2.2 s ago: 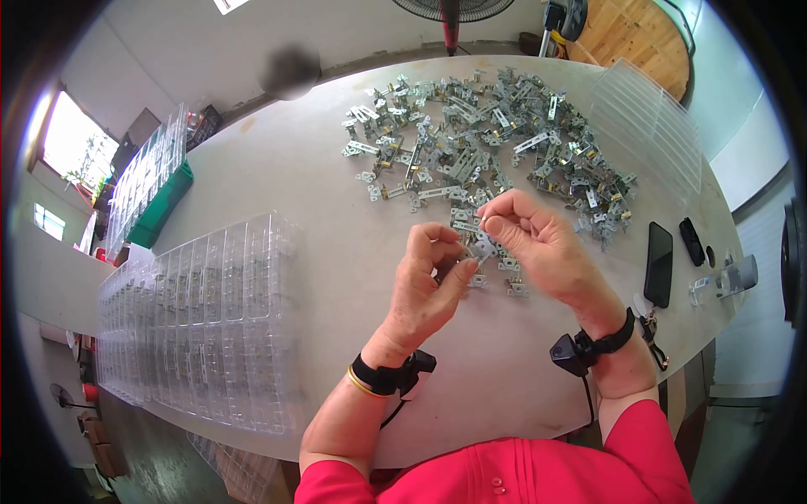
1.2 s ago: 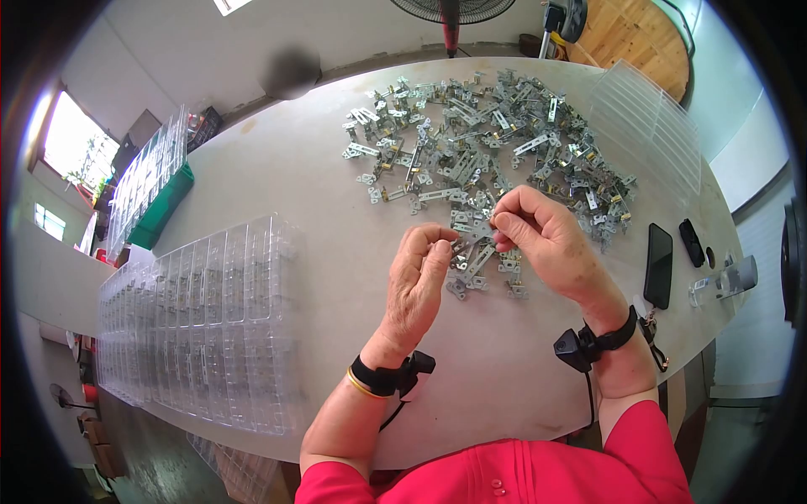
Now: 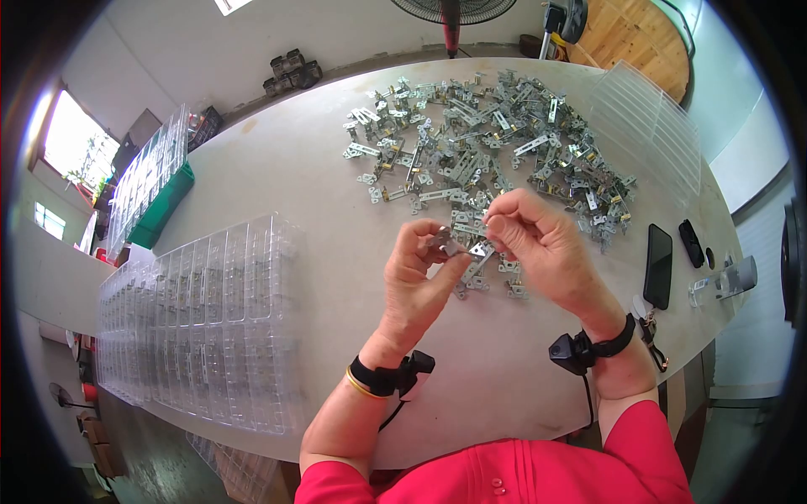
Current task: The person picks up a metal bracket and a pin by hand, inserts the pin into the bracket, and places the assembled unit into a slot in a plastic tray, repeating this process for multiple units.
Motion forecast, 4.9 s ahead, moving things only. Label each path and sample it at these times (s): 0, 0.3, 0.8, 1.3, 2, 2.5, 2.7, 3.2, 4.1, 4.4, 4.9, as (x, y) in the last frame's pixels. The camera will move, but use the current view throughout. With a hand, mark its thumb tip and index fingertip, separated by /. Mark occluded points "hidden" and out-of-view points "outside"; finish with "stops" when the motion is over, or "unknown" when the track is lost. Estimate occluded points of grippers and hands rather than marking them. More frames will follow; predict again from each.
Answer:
slotted metal bracket: (454, 243) (439, 238) (444, 236) (451, 237) (453, 249) (460, 235) (459, 234) (466, 226) (464, 207) (462, 200) (448, 208)
thin metal pin: (485, 220) (474, 231) (476, 237) (479, 229) (473, 240) (492, 199) (492, 204) (499, 191) (498, 232) (466, 348) (454, 359)
left hand: (466, 259)/(450, 227) (438, 245)/(415, 226) (446, 245)/(418, 229) (453, 249)/(425, 231) (461, 255)/(436, 235) (444, 244)/(426, 233) (437, 241)/(424, 233) (434, 236)/(432, 223) (451, 238)/(442, 228) (449, 232)/(443, 223) (428, 246)/(416, 233)
right hand: (492, 224)/(488, 222) (487, 235)/(488, 234) (488, 242)/(490, 244) (484, 241)/(488, 247) (484, 240)/(489, 253) (503, 207)/(499, 207) (501, 212)/(497, 213) (508, 201)/(503, 206) (512, 223)/(510, 230) (483, 342)/(482, 339) (464, 358)/(468, 361)

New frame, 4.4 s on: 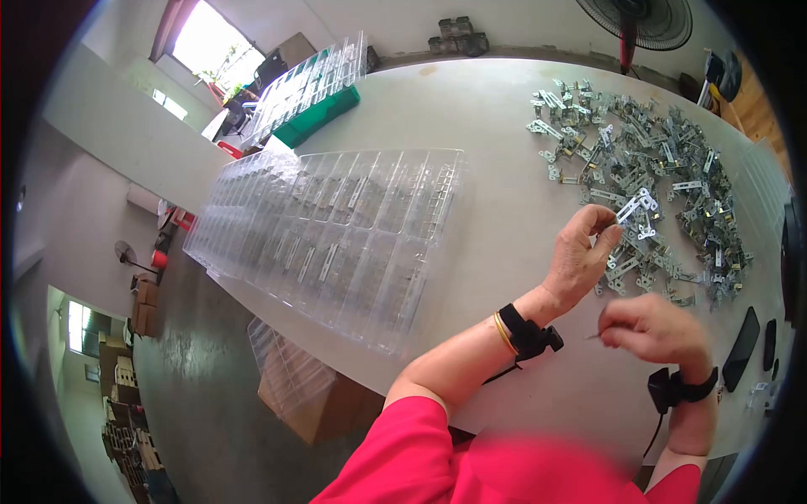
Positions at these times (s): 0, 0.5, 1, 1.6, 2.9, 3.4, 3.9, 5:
slotted metal bracket: (634, 207) (636, 205) (355, 228) (339, 254) (330, 257) (311, 257) (310, 256) hidden
thin metal pin: (595, 336) (573, 346) (573, 343) (573, 342) hidden hidden (572, 341) (572, 339)
left hand: (616, 229)/(613, 219) (611, 229)/(605, 215) (355, 249)/(349, 243) (337, 273)/(329, 272) (335, 267)/(325, 272) (310, 266)/(305, 274) (307, 264)/(304, 275) (271, 242)/(284, 229)
right hand: (612, 336)/(610, 334) (583, 348)/(583, 353) stops

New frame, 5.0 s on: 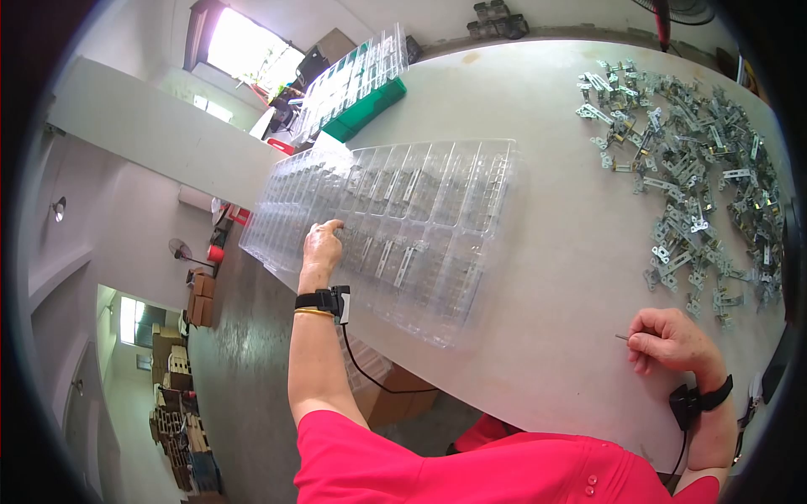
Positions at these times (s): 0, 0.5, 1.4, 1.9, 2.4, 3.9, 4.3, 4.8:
thin metal pin: (623, 336) (623, 336) (623, 334) (626, 330) (627, 329) (634, 319) stops

